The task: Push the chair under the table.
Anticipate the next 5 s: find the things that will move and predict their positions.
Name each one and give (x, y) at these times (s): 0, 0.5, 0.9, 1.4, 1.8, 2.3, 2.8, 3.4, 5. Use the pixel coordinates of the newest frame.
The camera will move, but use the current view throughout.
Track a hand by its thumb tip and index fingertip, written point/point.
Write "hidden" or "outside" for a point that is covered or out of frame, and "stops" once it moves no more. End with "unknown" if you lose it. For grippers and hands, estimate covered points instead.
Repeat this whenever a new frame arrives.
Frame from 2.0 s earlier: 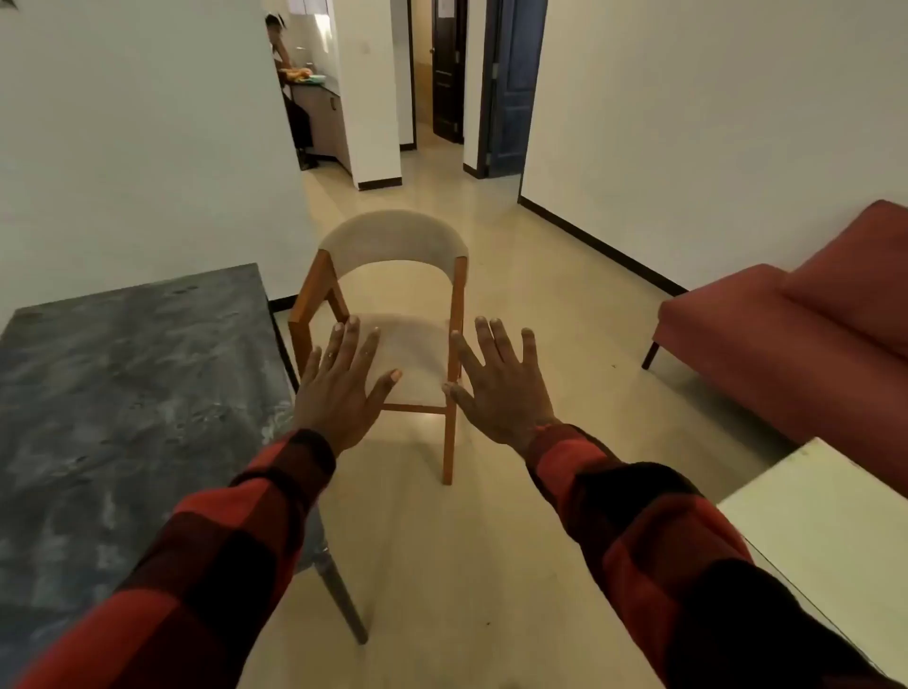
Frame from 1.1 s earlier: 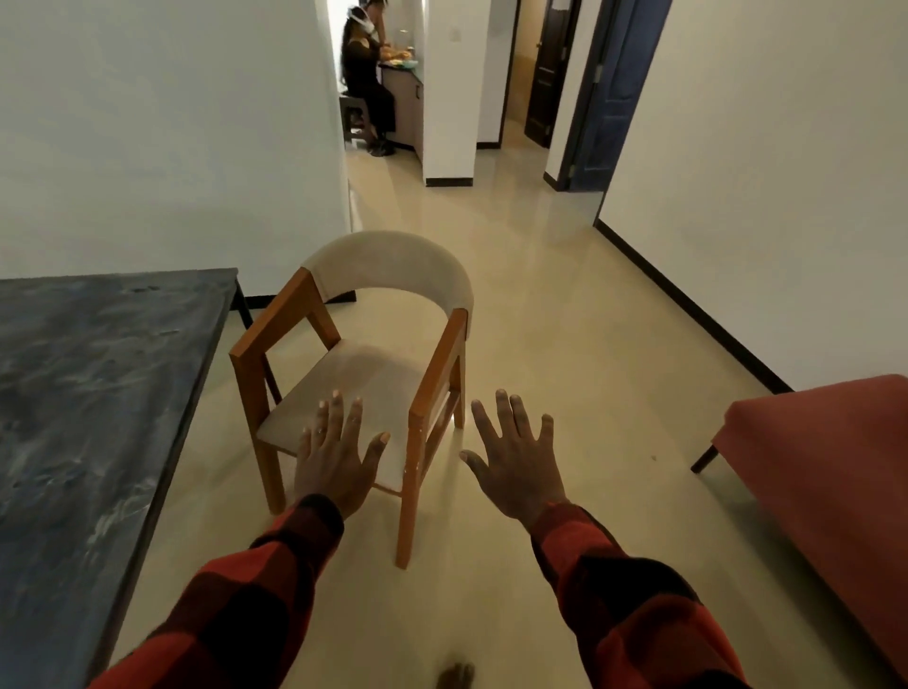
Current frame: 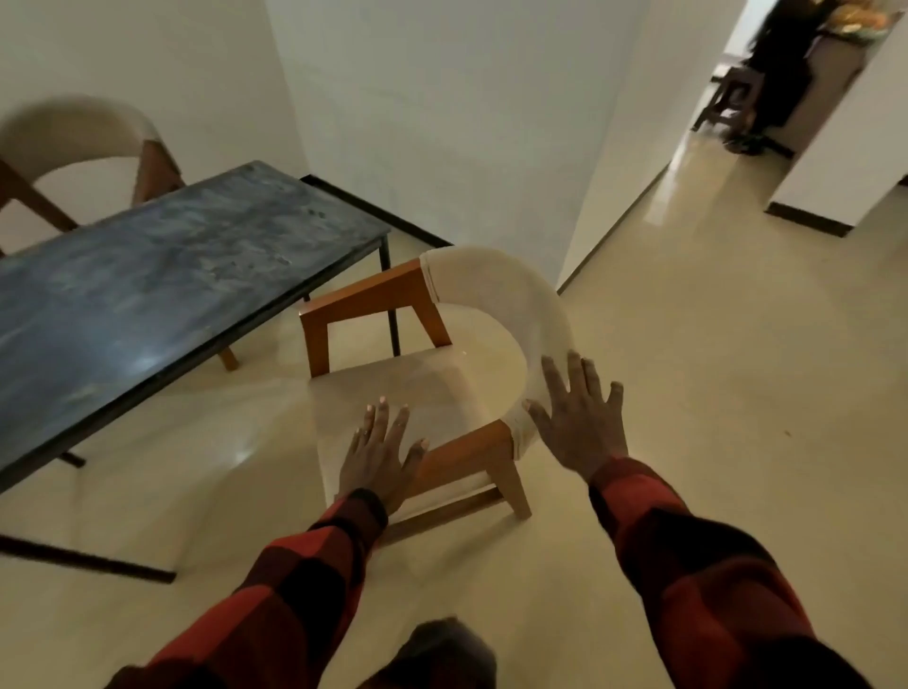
wooden armchair with beige upholstery: (426, 391) (426, 391) (426, 391) (419, 404) (422, 410) (427, 412) (423, 416) (400, 431) (372, 438)
left hand: (422, 437)/(403, 403) (487, 409)/(455, 387) (497, 389)/(456, 381) (536, 376)/(508, 394) (526, 375)/(505, 417) (536, 365)/(538, 413) (534, 377)/(525, 415) (480, 435)/(454, 468) (398, 473)/(367, 516)
right hand: (531, 397)/(550, 360) (570, 334)/(570, 299) (545, 297)/(534, 268) (532, 288)/(509, 269) (513, 281)/(493, 264) (481, 265)/(454, 260) (473, 264)/(452, 261) (476, 295)/(457, 287) (460, 320)/(450, 320)

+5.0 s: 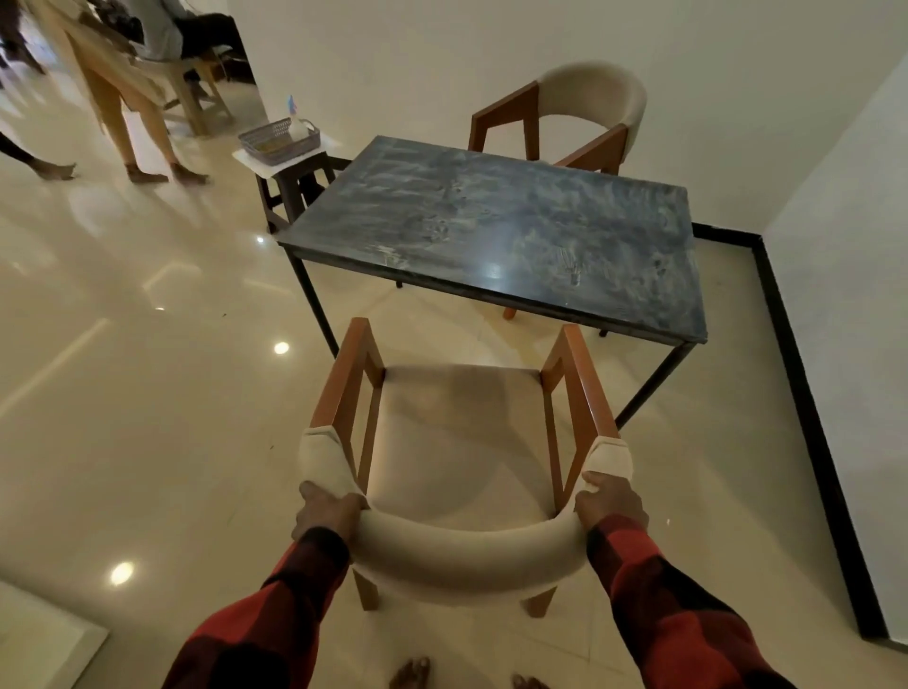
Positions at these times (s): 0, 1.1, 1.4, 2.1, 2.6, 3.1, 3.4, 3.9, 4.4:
wooden armchair with beige upholstery: (465, 462) (471, 436) (472, 430) (470, 425) (467, 416) (467, 413) (465, 412) (465, 407) (460, 391)
left hand: (363, 504)/(320, 494) (351, 422)/(313, 405) (366, 425)/(314, 409) (361, 435)/(304, 387) (355, 417)/(303, 371) (377, 487)/(382, 425) (379, 483)/(382, 434) (380, 488)/(372, 416) (411, 479)/(413, 412)

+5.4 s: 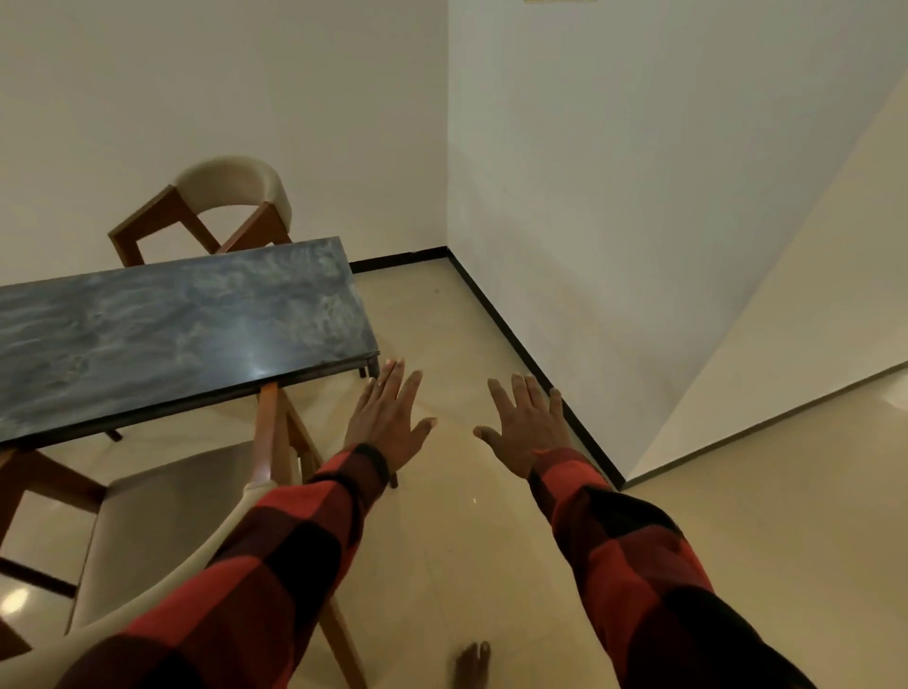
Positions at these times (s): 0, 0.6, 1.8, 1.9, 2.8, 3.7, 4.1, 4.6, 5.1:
wooden armchair with beige upholstery: (210, 216) (210, 216) (210, 216) (210, 216) (210, 216) (234, 221) (236, 234) stops
left hand: (431, 411)/(415, 365) (476, 321)/(457, 294) (385, 216)/(361, 208) (377, 213)/(355, 206) (310, 190)/(290, 190) (281, 169)/(258, 191) (283, 182)/(268, 195) (282, 183)/(272, 193) (278, 178)/(277, 194)
right hand: (478, 421)/(494, 374) (524, 312)/(530, 286) (416, 197)/(410, 188) (406, 196)/(399, 188) (323, 166)/(311, 159) (245, 152)/(233, 151) (222, 165)/(201, 161) (208, 172)/(188, 174) (193, 169)/(178, 174)

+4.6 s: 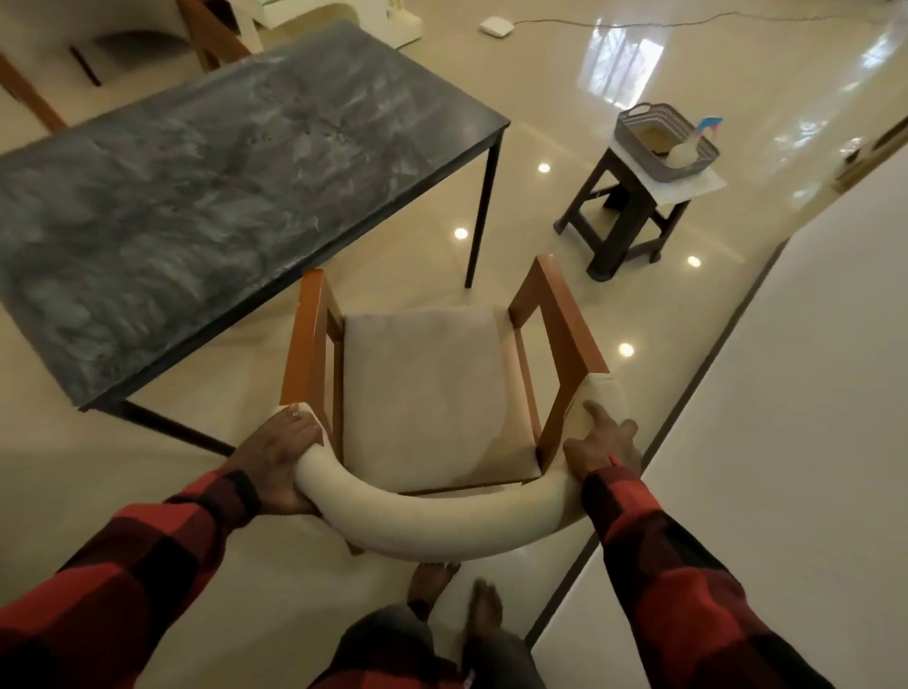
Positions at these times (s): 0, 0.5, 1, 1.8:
wooden armchair with beige upholstery: (433, 412) (434, 411) (445, 391) (446, 395)
left hand: (322, 520)/(319, 456) (360, 545)/(335, 491) (422, 516)/(383, 468) (408, 460)/(315, 473)
right hand: (566, 442)/(591, 402) (581, 405)/(584, 370) (590, 351)/(589, 327) (585, 324)/(574, 283)

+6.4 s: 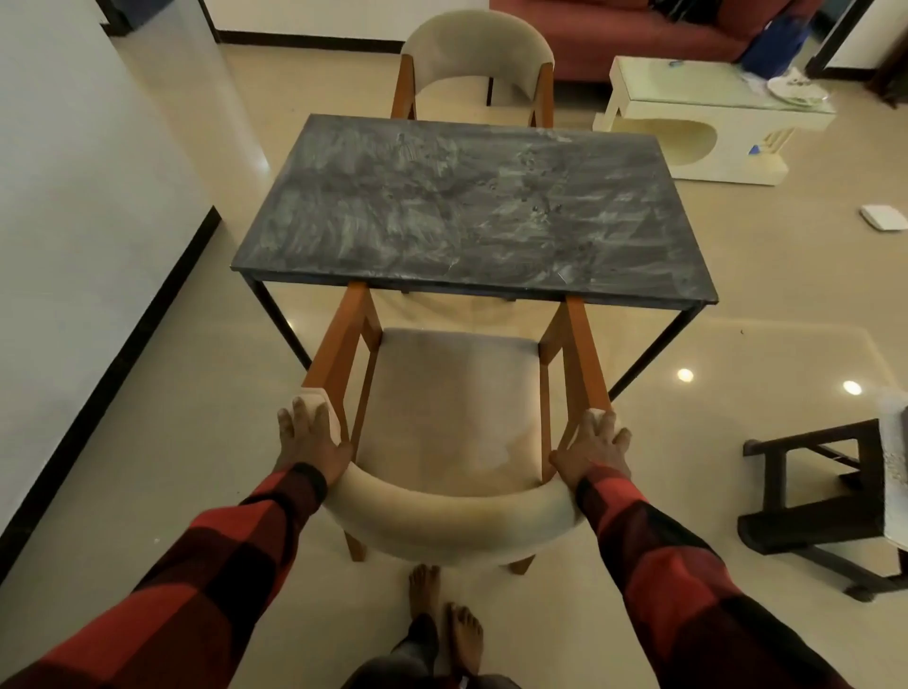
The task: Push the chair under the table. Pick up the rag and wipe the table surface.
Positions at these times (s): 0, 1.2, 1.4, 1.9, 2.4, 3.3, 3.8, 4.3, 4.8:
wooden armchair with beige upholstery: (454, 423) (507, 358) stops
left hand: (342, 440)/(320, 404) (1, 372)/outside outside outside outside outside outside outside outside
right hand: (559, 459)/(587, 412) (64, 359)/(84, 295) (3, 291)/(21, 229) outside (44, 38)/outside outside outside outside outside

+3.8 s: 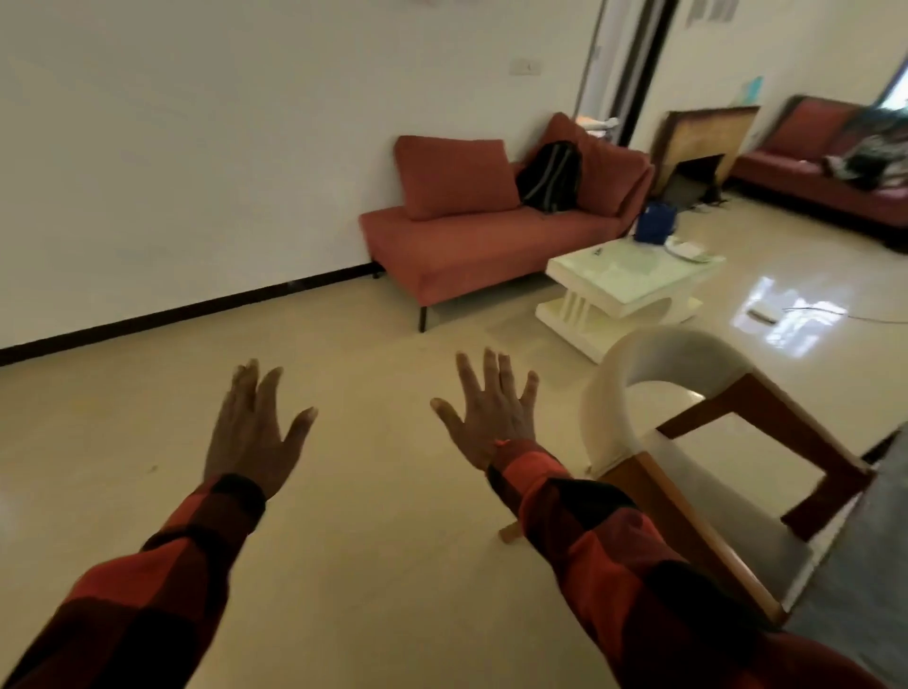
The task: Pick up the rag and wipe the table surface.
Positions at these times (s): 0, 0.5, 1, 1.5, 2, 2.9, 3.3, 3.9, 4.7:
left hand: (307, 411)/(272, 373) (424, 258)/(413, 228) (526, 211)/(525, 191) (611, 215)/(618, 204) (707, 218)/(718, 212) (877, 232)/(897, 232) outside outside outside
right hand: (439, 398)/(464, 351) (498, 276)/(527, 255) (580, 225)/(609, 212) (643, 224)/(674, 222) (733, 230)/(764, 233) (898, 240)/outside outside outside outside

